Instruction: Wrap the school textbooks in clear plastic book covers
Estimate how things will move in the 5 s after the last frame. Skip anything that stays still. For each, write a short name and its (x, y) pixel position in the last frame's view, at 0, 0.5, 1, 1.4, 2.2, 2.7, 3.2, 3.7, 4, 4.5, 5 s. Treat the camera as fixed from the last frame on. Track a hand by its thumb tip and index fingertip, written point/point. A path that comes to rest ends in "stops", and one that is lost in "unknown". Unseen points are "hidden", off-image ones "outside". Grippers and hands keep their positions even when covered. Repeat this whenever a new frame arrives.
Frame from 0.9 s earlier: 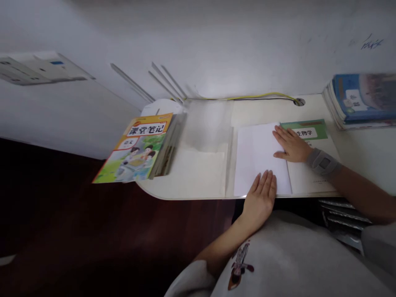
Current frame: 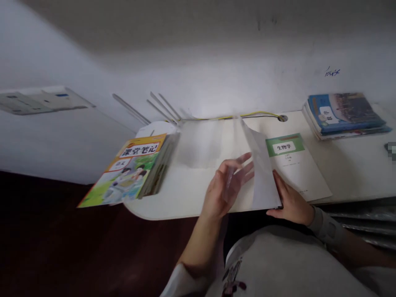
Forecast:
green biology textbook in a clear plastic cover: (282, 171) (295, 169) (293, 174) (291, 175) (279, 166) (276, 161) stops
left hand: (219, 170)/(240, 170) (286, 142)/(278, 126) (267, 146)/(262, 147) (276, 140)/(270, 143) (251, 138)/(251, 138) (262, 151)/(256, 139) (264, 157)/(254, 145) (241, 165)/(241, 166) (239, 169)/(239, 171) (251, 164)/(250, 154) (248, 154)/(240, 145)
right hand: (269, 209)/(274, 173) (306, 189)/(303, 179) (327, 175)/(325, 166) (333, 166)/(332, 168) (306, 140)/(306, 140) (295, 133)/(294, 133) (268, 160)/(266, 149) (288, 155)/(289, 144) (282, 160)/(283, 149) (275, 161)/(274, 150) (286, 149)/(286, 139)

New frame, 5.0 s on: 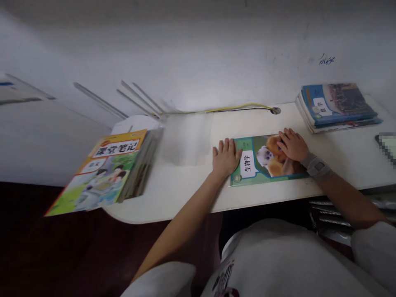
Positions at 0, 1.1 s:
left hand: (240, 150)/(231, 140) (240, 139)/(237, 139)
right hand: (279, 143)/(280, 133) (275, 138)/(269, 136)

